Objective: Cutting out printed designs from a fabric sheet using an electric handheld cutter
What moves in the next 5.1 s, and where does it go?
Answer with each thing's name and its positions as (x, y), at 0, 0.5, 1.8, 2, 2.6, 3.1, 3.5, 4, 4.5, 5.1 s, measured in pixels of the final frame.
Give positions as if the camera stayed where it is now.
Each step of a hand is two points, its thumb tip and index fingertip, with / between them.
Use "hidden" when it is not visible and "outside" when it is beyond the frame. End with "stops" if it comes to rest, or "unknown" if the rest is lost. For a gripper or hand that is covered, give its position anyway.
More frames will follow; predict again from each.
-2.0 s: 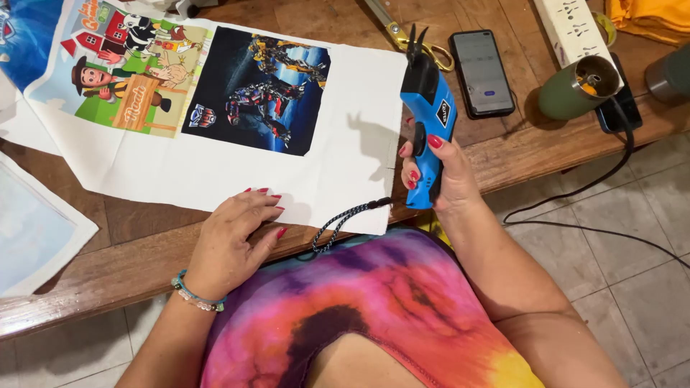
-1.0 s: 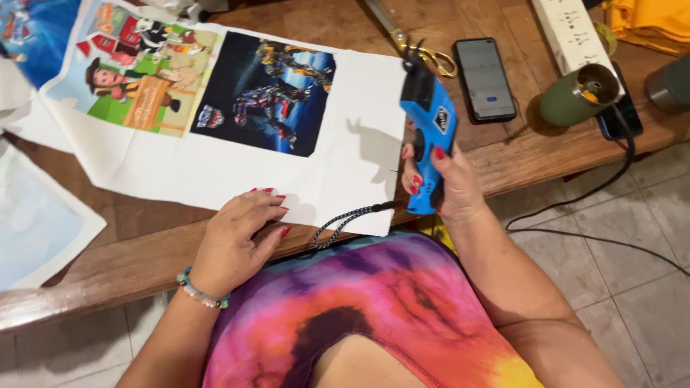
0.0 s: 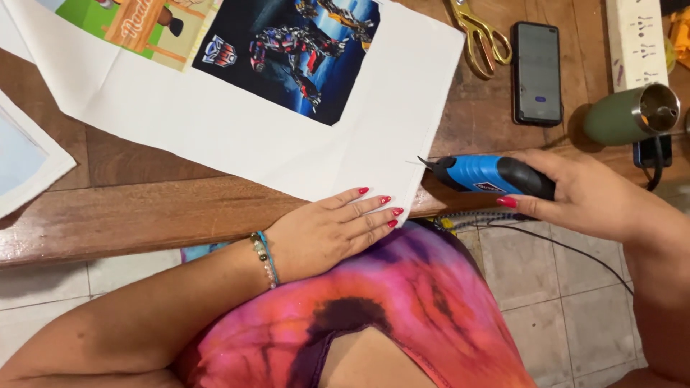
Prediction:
blue and black electric cutter: (491, 176) (485, 163) (473, 165) (468, 163) (437, 150) (421, 147) (419, 145) (405, 140) (381, 129) (339, 113)
long white fabric strip with cartoon panels: (232, 81) (223, 82) (229, 87) (229, 88) (228, 88) (226, 86) (229, 86) (231, 87) (229, 85) (216, 75)
left hand: (363, 243)/(395, 226) (362, 239)/(396, 224) (373, 231)/(407, 217) (374, 230)/(408, 216) (378, 231)/(409, 218) (381, 229)/(409, 219) (383, 231)/(410, 223) (388, 232)/(411, 224) (390, 233)/(405, 226) (394, 231)/(406, 224)
right hand: (512, 204)/(504, 162) (505, 196)/(501, 161) (492, 203)/(487, 155) (485, 201)/(482, 152) (455, 186)/(448, 143) (441, 181)/(437, 136) (438, 177)/(437, 137) (421, 171)/(423, 131) (392, 158)/(398, 121) (351, 140)/(354, 103)

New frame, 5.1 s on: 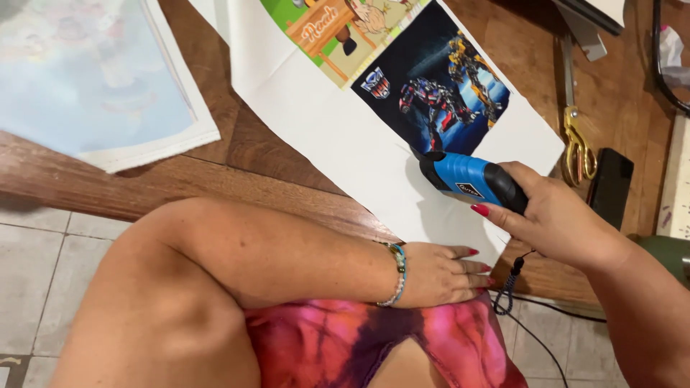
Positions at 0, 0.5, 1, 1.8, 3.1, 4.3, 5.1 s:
blue and black electric cutter: (473, 180) (449, 153) (425, 126) (389, 98) (362, 71) (492, 174) (388, 127)
long white fabric strip with cartoon panels: (345, 92) (336, 69) (330, 49) (320, 32) (312, 17) outside outside
left hand: (465, 293)/(475, 289) (466, 292)/(479, 290) (465, 286)/(480, 284) (467, 295)/(484, 295) (465, 290)/(486, 292) (321, 46)/(346, 14) (329, 215)/(352, 155)
right hand: (483, 210)/(486, 175) (457, 181)/(463, 151) (432, 155)/(443, 123) (397, 127)/(412, 103) (372, 101)/(385, 84) (496, 183)/(494, 173) (396, 158)/(412, 136)

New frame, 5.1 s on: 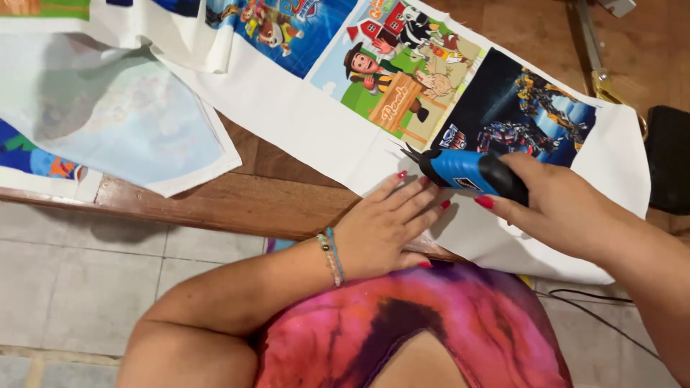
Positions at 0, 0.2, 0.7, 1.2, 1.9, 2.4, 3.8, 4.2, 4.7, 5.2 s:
blue and black electric cutter: (472, 175) (465, 164) (437, 144) (436, 143) (423, 137) (395, 118) (291, 56) (473, 141) (608, 197) (592, 227)
long white fabric strip with cartoon panels: (361, 97) (344, 96) (311, 88) (314, 89) (306, 84) (291, 68) (258, 11) (310, 40) (429, 135) (437, 140)
left hand: (433, 263)/(444, 206) (428, 271)/(446, 207) (420, 272)/(444, 206) (475, 267)/(491, 191) (470, 267)/(490, 190) (466, 264)/(494, 187) (471, 262)/(498, 188) (511, 267)/(513, 220) (558, 319)/(532, 298) (268, 174)/(249, 126)
right hand: (487, 203)/(496, 178) (477, 190)/(490, 158) (447, 169)/(458, 138) (446, 167)/(458, 141) (434, 164)/(445, 127) (405, 143)/(420, 111) (300, 78)/(325, 66) (486, 157)/(469, 127) (623, 204)/(606, 189) (610, 238)/(585, 210)

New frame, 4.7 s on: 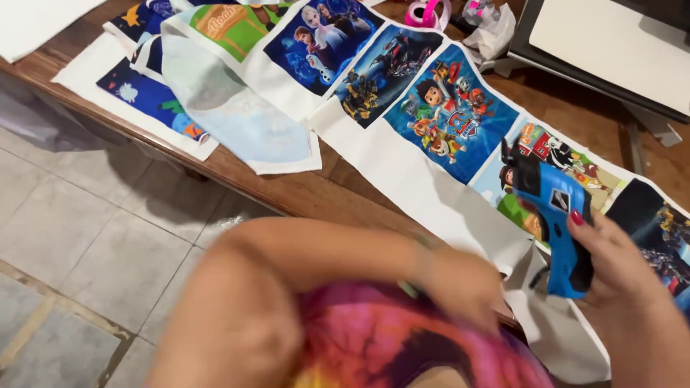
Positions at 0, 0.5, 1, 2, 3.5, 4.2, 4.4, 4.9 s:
blue and black electric cutter: (557, 216) (553, 269) (535, 225) (501, 207) (487, 200) (450, 166) (445, 159) (440, 141)
long white fabric strip with cartoon panels: (431, 124) (440, 146) (437, 141) (438, 152) (441, 150) (440, 144) (437, 142) (427, 140)
left hand: (494, 332)/(480, 317) (309, 121)/(313, 87) (424, 225)/(435, 188) (538, 335)/(550, 275) (538, 330)/(558, 285) (545, 333)/(564, 285) (548, 336)/(568, 288) (549, 336)/(573, 289)
right hand: (567, 220)/(559, 212) (564, 277)/(553, 257) (551, 253)/(556, 224) (518, 229)/(518, 191) (501, 224)/(505, 195) (455, 184)/(463, 160) (455, 180)/(455, 153) (470, 154)/(438, 125)

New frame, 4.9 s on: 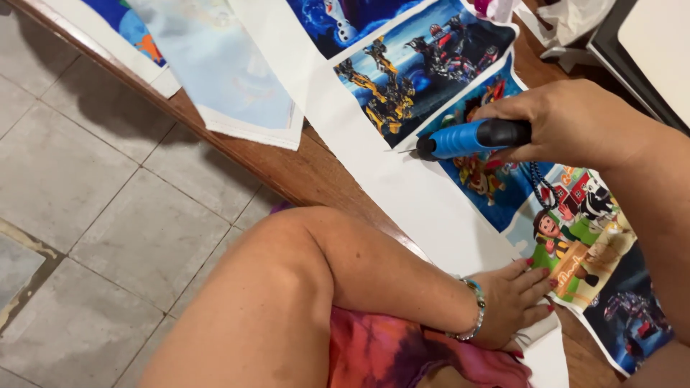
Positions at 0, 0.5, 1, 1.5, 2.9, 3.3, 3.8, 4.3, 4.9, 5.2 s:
blue and black electric cutter: (471, 139) (459, 139) (448, 175) (450, 186) (392, 101) (482, 176) (559, 259) (593, 254) (516, 231) (507, 228)
long white fabric strip with cartoon panels: (442, 113) (439, 107) (446, 113) (445, 112) (439, 55) (436, 72) (451, 109) (481, 132) (481, 132) (484, 137)
fabric sheet with dark blue Little Prince print: (124, 30) (124, 30) (124, 30) (124, 30) (124, 30) (124, 30) (124, 30) outside outside outside
left hand: (519, 351)/(551, 308) (522, 349)/(553, 310) (478, 348)/(514, 318) (413, 314)/(450, 266) (412, 310)/(454, 272) (331, 149)/(321, 101) outside outside (441, 320)/(462, 270) (423, 315)/(450, 272)
right hand: (502, 164)/(474, 119) (489, 159)/(460, 122) (458, 210)/(463, 171) (452, 219)/(471, 178) (397, 132)/(418, 121) (489, 206)/(492, 160) (567, 270)/(566, 243) (598, 276)/(596, 252) (525, 263)/(534, 228) (519, 261)/(518, 223)

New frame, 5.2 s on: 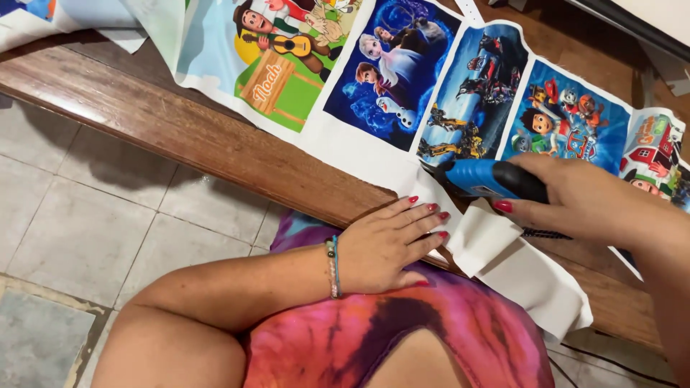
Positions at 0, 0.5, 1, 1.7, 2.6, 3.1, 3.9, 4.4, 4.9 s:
blue and black electric cutter: (491, 180) (474, 176) (451, 161) (374, 121) (511, 246) (563, 272) outside outside outside
long white fabric strip with cartoon panels: (447, 97) (439, 93) (441, 86) (433, 70) (425, 93) (417, 95) (452, 110) (486, 135) (521, 122)
left hand: (427, 283)/(444, 235) (429, 283)/(444, 239) (428, 286)/(445, 239) (424, 284)/(446, 236) (302, 65)/(313, 20) (343, 94)/(365, 54) (570, 201)/(591, 174) (490, 144)/(521, 113) (482, 170)/(502, 122)
right hand: (508, 208)/(502, 172) (484, 205)/(493, 169) (462, 190)/(467, 142) (384, 148)/(396, 116) (517, 276)/(529, 222) (568, 298)/(585, 263) outside (678, 235)/outside outside

